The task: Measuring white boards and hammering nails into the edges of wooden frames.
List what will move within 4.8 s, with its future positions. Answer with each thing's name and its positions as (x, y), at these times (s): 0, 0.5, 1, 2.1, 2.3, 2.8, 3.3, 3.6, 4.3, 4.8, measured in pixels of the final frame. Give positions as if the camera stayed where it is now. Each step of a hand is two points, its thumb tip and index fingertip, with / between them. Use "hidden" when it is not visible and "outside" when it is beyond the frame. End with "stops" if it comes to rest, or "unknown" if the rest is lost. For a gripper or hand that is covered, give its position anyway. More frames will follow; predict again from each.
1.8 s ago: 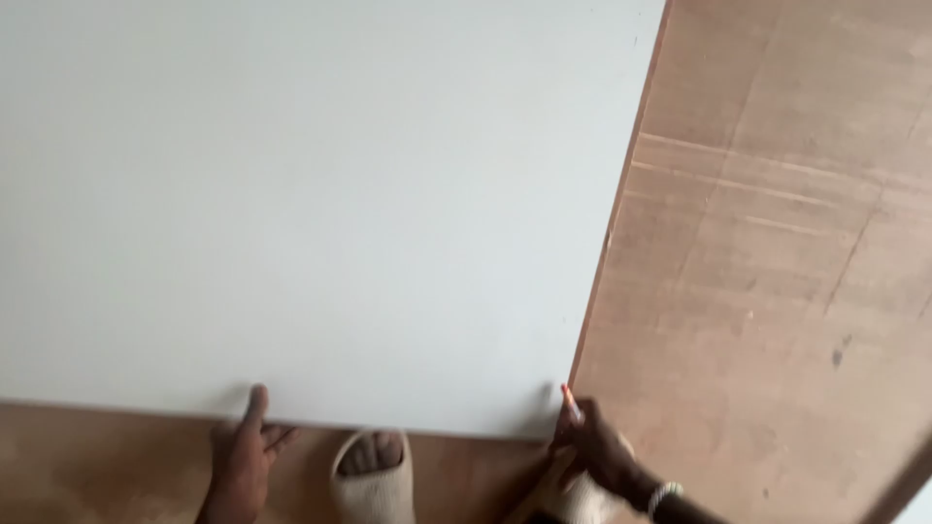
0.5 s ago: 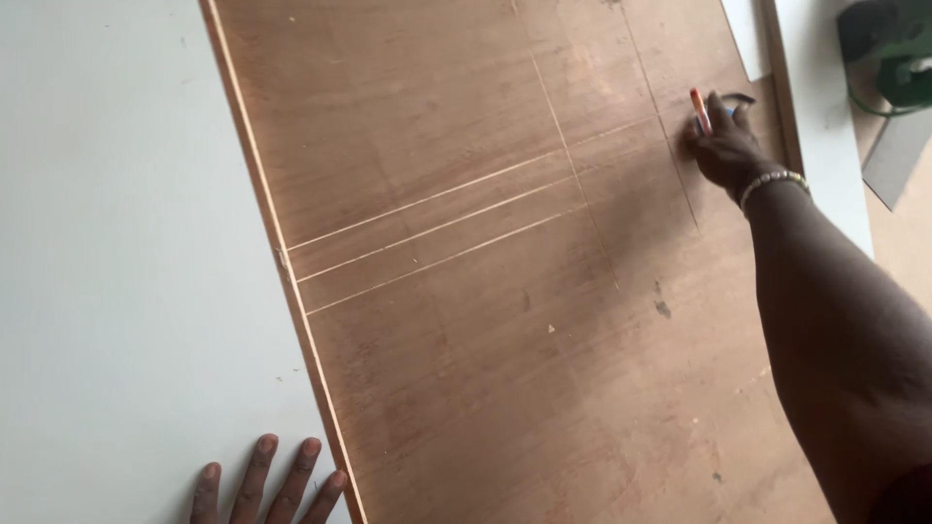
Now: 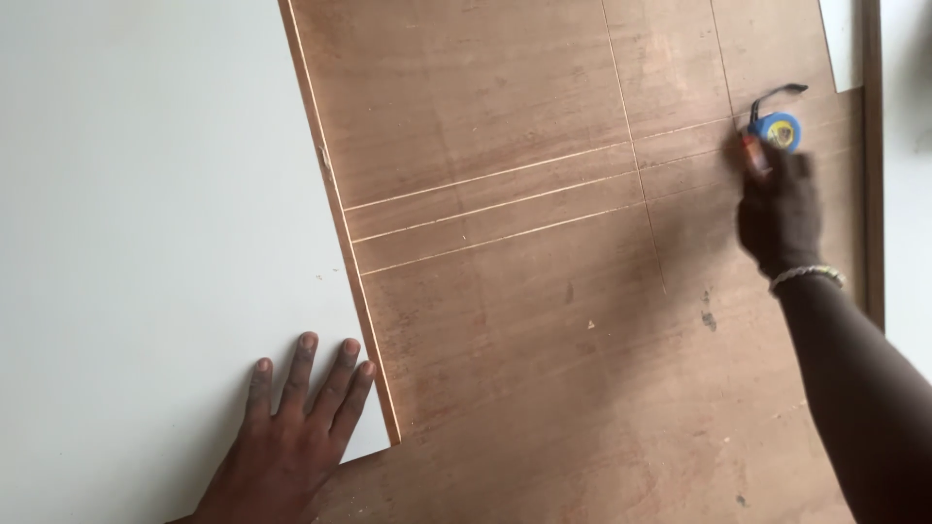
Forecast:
red-orange pencil: (754, 156) (697, 171) (435, 459) (361, 469) (402, 377) (360, 320) (393, 324) (322, 450) (325, 422) (328, 423)
blue and white tape measure: (779, 132) (695, 181) (422, 520) outside outside outside outside outside outside outside
left hand: (314, 442)/(363, 364) (317, 465)/(354, 366) (359, 515)/(359, 417) outside/(315, 515) (83, 502)/(88, 480) (8, 479)/outside (1, 480)/outside (6, 485)/outside (1, 484)/outside outside
right hand: (756, 170)/(748, 147) (680, 196)/(699, 155) (425, 519)/(418, 441) outside/(345, 522) (383, 423)/(383, 428) (329, 356)/(346, 355) (345, 332)/(360, 371) (271, 442)/(278, 448) (255, 410)/(277, 422) (255, 410)/(278, 423)

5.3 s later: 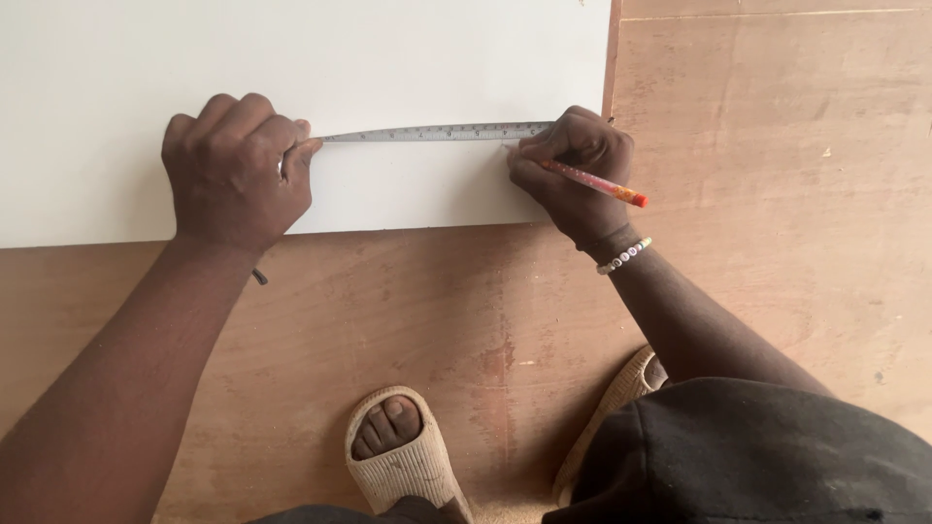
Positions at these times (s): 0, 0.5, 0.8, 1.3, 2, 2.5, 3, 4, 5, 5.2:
red-orange pencil: (582, 176) (624, 184) (553, 82) outside outside outside outside outside outside outside
blue and white tape measure: (280, 163) (270, 161) outside outside outside outside outside outside outside outside
left hand: (306, 141)/(287, 156) (299, 131)/(289, 137) outside outside outside outside outside outside outside outside
right hand: (515, 151)/(539, 164) (533, 170)/(552, 169) (513, 32)/outside outside outside outside outside outside outside outside

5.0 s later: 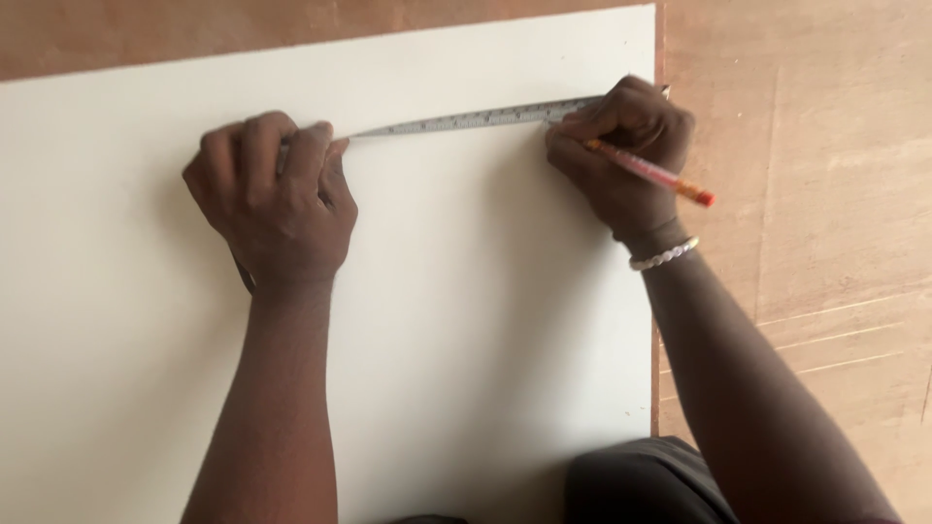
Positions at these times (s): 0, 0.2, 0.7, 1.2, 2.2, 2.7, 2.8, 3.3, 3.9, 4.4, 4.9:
red-orange pencil: (641, 167) (666, 260) (484, 317) (527, 293) (252, 342) (729, 145) (755, 132) (713, 177) (751, 141) outside (537, 331)
blue and white tape measure: (288, 154) (262, 149) (212, 108) (217, 462) outside hidden hidden hidden hidden hidden outside
left hand: (328, 148)/(326, 148) (308, 140)/(303, 142) (286, 79)/(275, 76) (280, 365)/(220, 344) outside unknown
right hand: (557, 132)/(581, 148) (557, 185)/(570, 184) (500, 258)/(478, 199) (498, 264)/(491, 232) (309, 386)/(309, 361) (691, 194)/(669, 186) (710, 193)/(684, 184) (694, 224)/(674, 206) (695, 198)/(665, 186) outside (527, 392)/(483, 340)

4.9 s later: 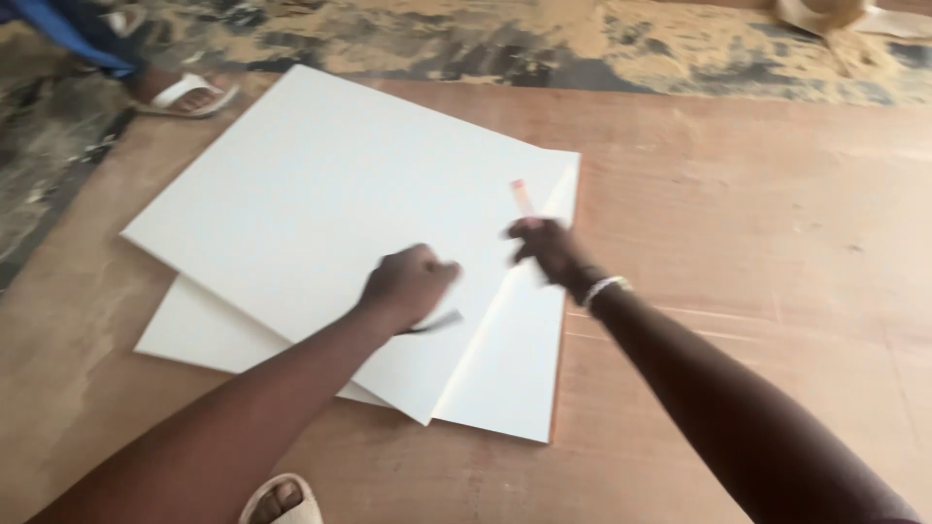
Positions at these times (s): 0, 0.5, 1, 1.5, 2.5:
white board with stamped plywood back: (349, 226) (368, 200) (407, 239) (422, 234) (419, 288)
red-orange pencil: (523, 204) (568, 191) (889, 448) (585, 432) (632, 477)
blue and white tape measure: (422, 291) (526, 258) (791, 441) (808, 430) hidden
left hand: (460, 273)/(436, 281) (506, 188)/(515, 221) (488, 418)/(512, 398) (395, 255)/(369, 225) (259, 291)/(183, 262)
right hand: (518, 227)/(506, 233) (542, 229)/(523, 229) (819, 458)/(810, 456) (573, 431)/(586, 421) (599, 471)/(638, 452)

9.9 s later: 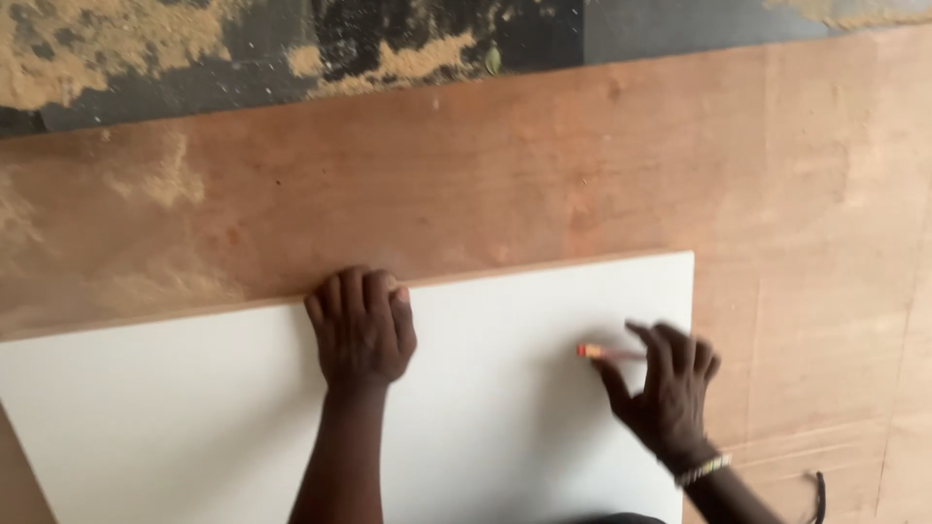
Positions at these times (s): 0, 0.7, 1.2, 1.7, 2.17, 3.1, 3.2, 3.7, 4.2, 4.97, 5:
white board with stamped plywood back: (408, 422) (403, 515) stops
red-orange pencil: (612, 354) (704, 476) outside (774, 467) outside outside outside outside outside outside outside

